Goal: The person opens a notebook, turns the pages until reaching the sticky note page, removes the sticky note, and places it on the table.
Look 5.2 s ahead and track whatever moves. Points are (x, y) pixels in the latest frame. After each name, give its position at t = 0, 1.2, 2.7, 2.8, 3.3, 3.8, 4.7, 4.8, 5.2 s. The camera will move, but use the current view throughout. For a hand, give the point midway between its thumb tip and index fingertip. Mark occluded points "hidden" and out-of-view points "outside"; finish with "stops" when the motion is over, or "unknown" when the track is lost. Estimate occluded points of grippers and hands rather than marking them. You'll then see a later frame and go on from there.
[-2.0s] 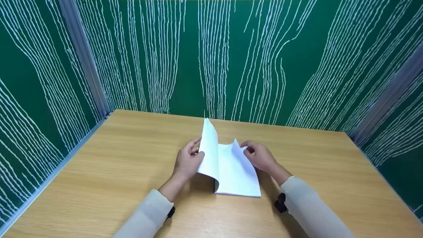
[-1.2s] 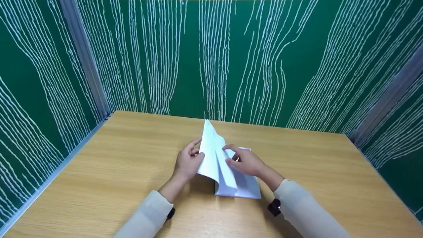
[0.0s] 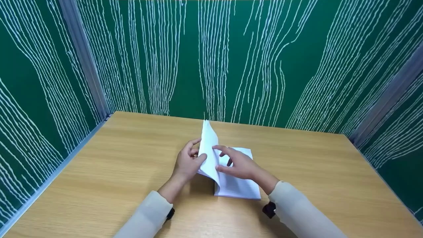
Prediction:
right hand: (223, 156) (251, 153) (255, 154) (255, 155) (254, 155) (254, 152) (256, 146) (256, 146) (250, 151)

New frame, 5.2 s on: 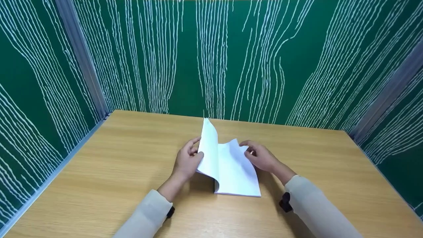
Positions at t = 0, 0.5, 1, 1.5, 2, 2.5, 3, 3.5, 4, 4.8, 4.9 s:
right hand: (250, 148) (239, 155) (229, 155) (224, 155) (222, 154) (240, 154) (252, 153) (254, 153) (254, 152) (253, 145) (253, 144)

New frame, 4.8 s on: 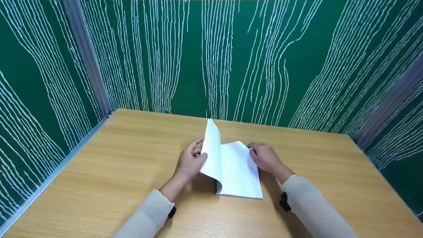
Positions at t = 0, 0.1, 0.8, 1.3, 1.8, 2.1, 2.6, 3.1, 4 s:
right hand: (256, 147) (256, 146) (252, 145) (246, 149) (239, 151) (234, 153) (228, 152) (233, 149) (254, 153)

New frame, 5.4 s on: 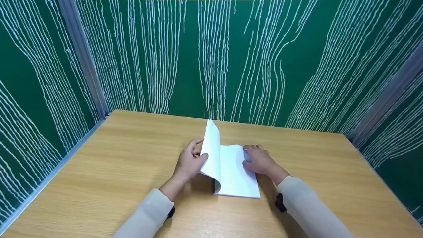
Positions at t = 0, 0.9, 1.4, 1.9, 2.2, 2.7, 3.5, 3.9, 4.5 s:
right hand: (251, 153) (251, 152) (252, 147) (254, 147) (252, 148) (251, 144) (247, 149) (242, 151) (233, 152)

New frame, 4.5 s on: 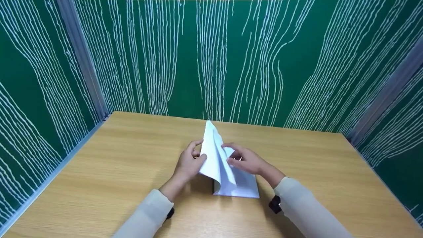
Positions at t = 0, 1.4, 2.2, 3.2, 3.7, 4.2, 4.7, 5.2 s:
right hand: (232, 152) (228, 154) (249, 154) (249, 154) (254, 145) unknown

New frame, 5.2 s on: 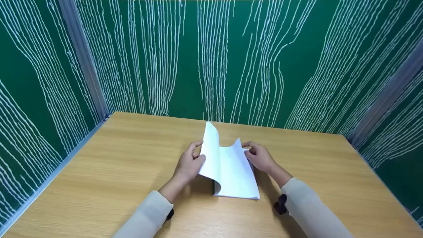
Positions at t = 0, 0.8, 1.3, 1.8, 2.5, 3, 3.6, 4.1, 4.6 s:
right hand: (252, 147) (246, 146) (240, 148) (235, 152) (228, 155) (226, 156) (226, 155) (243, 152) (249, 154)

